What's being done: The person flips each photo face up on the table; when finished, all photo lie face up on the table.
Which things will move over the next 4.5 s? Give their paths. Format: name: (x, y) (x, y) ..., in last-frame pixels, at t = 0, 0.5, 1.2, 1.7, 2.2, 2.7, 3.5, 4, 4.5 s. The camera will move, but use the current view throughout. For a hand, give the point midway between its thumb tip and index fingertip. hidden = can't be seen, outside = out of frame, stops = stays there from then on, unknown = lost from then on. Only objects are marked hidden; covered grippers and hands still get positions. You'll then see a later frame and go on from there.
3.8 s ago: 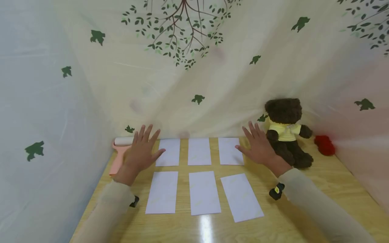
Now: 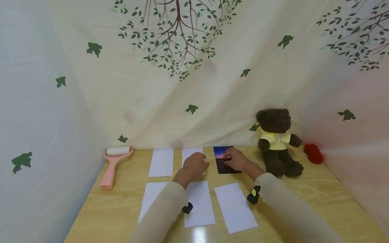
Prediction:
pink sky silhouettes photo: (191, 155) (191, 155) (191, 155) (191, 155) (192, 161) (194, 160) stops
left hand: (207, 161) (181, 168) (185, 172) (184, 173) (184, 173) (187, 170) (198, 153) (188, 162) (174, 163)
right hand: (225, 161) (216, 155) (200, 152) (199, 154) (198, 153) (202, 146) (202, 140) (196, 150) (196, 153)

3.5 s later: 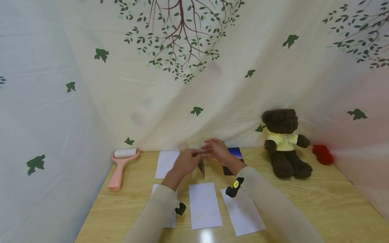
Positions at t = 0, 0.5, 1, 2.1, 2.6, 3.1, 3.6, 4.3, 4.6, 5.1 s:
left hand: (203, 154) (194, 164) (179, 164) (157, 177) (157, 177) (157, 176) (156, 177) (170, 163) (168, 161) (158, 159)
right hand: (207, 142) (202, 152) (201, 154) (175, 162) (175, 160) (174, 165) (172, 154) (172, 150) (170, 146) (171, 150)

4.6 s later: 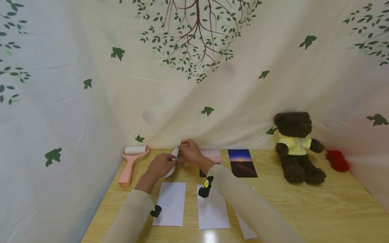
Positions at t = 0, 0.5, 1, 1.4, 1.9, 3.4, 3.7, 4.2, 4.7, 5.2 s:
steak plate photo: (170, 203) (170, 203) (170, 203) (170, 203) (170, 203) (175, 200) (175, 200) (174, 199) (177, 195) (175, 198)
left hand: (178, 160) (168, 157) (166, 167) (164, 172) (164, 192) (168, 206) (171, 203) (178, 193) (177, 186) (167, 190)
right hand: (179, 145) (181, 149) (182, 168) (183, 166) (183, 185) (185, 185) (180, 178) (180, 172) (183, 169) (180, 177)

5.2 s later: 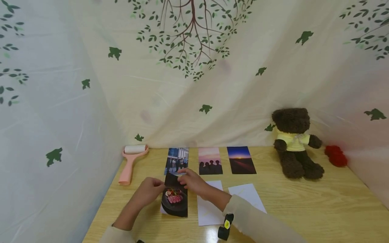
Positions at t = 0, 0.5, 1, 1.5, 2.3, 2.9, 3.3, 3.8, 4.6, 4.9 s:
ramen bowl photo: (210, 204) (210, 204) (210, 204) (213, 201) (213, 200) (212, 198) (213, 197) (212, 195) (214, 199) (213, 198)
left hand: (167, 187) (163, 191) (199, 205) (203, 207) (203, 212) (212, 199) (218, 185) (209, 187) (205, 196) (204, 194)
right hand: (179, 175) (182, 176) (213, 185) (219, 188) (219, 181) (218, 173) (217, 170) (213, 176) (217, 180) (240, 183)

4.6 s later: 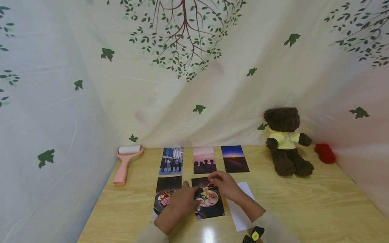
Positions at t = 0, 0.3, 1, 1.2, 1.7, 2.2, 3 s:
white-backed photo: (242, 208) (242, 208) (246, 200) (247, 200) (247, 200) (248, 198) (244, 192)
left hand: (199, 195) (198, 192) (234, 205) (235, 209) (235, 210) (238, 209) (250, 186)
right hand: (211, 179) (234, 181) (251, 186) (251, 186) (250, 185) (252, 177) (245, 167)

